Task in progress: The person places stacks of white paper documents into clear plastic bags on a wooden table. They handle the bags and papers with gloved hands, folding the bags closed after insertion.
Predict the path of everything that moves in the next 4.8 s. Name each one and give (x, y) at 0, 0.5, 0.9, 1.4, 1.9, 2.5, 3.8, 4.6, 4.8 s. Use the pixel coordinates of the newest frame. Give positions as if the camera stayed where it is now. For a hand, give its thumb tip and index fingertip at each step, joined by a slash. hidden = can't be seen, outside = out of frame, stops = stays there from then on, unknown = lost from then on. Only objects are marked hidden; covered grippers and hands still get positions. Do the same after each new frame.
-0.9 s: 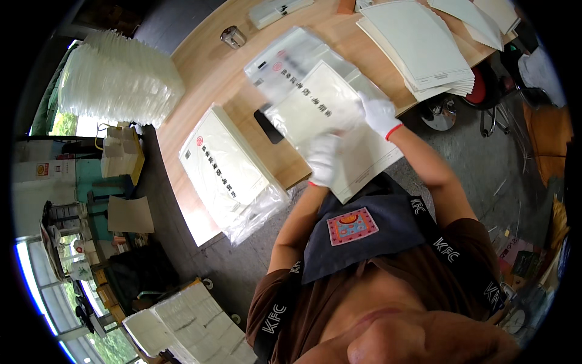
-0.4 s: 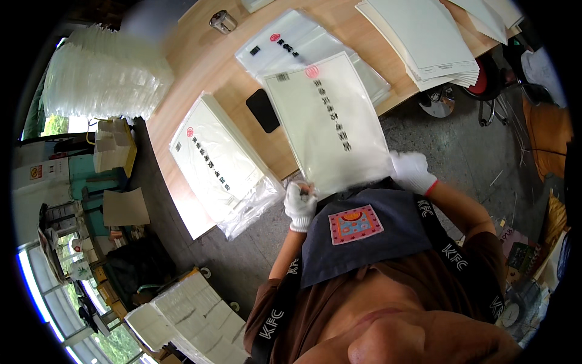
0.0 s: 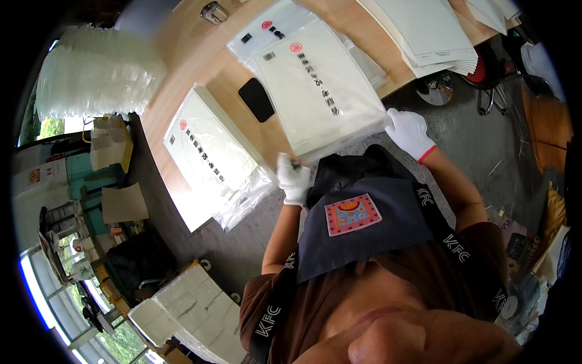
clear plastic bag with printed lettering: (319, 91) (326, 99) (193, 150) (210, 155) stops
stack of white paper documents: (318, 87) (323, 93) (190, 145) (207, 149) stops
clear plastic bag with printed lettering: (277, 29) (277, 29) (277, 29) (277, 29) (277, 29) (322, 59) (350, 65) (335, 94) (307, 97)
stack of white paper documents: (426, 25) (426, 25) (426, 25) (426, 25) (426, 25) (426, 25) (424, 43) (368, 63) (344, 100)
left hand: (302, 161)/(297, 160) (302, 148)/(291, 141) (193, 204)/(185, 197) (234, 144)/(222, 134) (332, 89)/(328, 88) (294, 57)/(299, 57) (384, 53)/(392, 52) (269, 62)/(276, 44) (298, 89)/(294, 59)
right hand: (389, 133)/(395, 132) (388, 112)/(381, 115) (246, 148)/(258, 147) (319, 164)/(320, 163) (356, 125)/(354, 127) (335, 77)/(338, 79) (401, 89)/(406, 85) (409, 123)/(414, 112) (390, 122)/(394, 113)

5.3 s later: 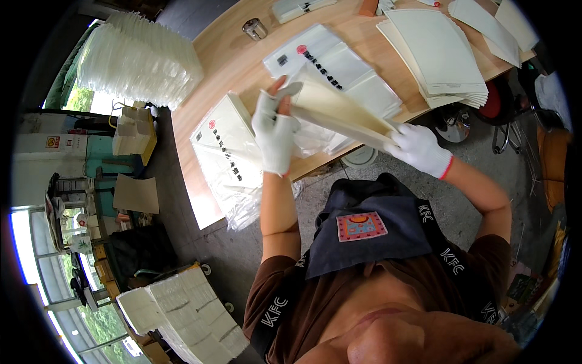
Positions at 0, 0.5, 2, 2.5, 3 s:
clear plastic bag with printed lettering: (306, 135) (317, 89) (342, 114) (255, 135) (238, 159)
stack of white paper documents: (341, 111) (339, 97) (341, 109) (251, 129) (234, 153)
left hand: (293, 100)/(288, 81) (378, 131)/(388, 123) (320, 191)/(317, 186) (245, 203)/(228, 194) (233, 202)/(218, 193)
right hand: (394, 148)/(395, 141) (359, 107)/(351, 105) (412, 175)/(415, 177) (311, 152)/(310, 152) (309, 192)/(312, 194)

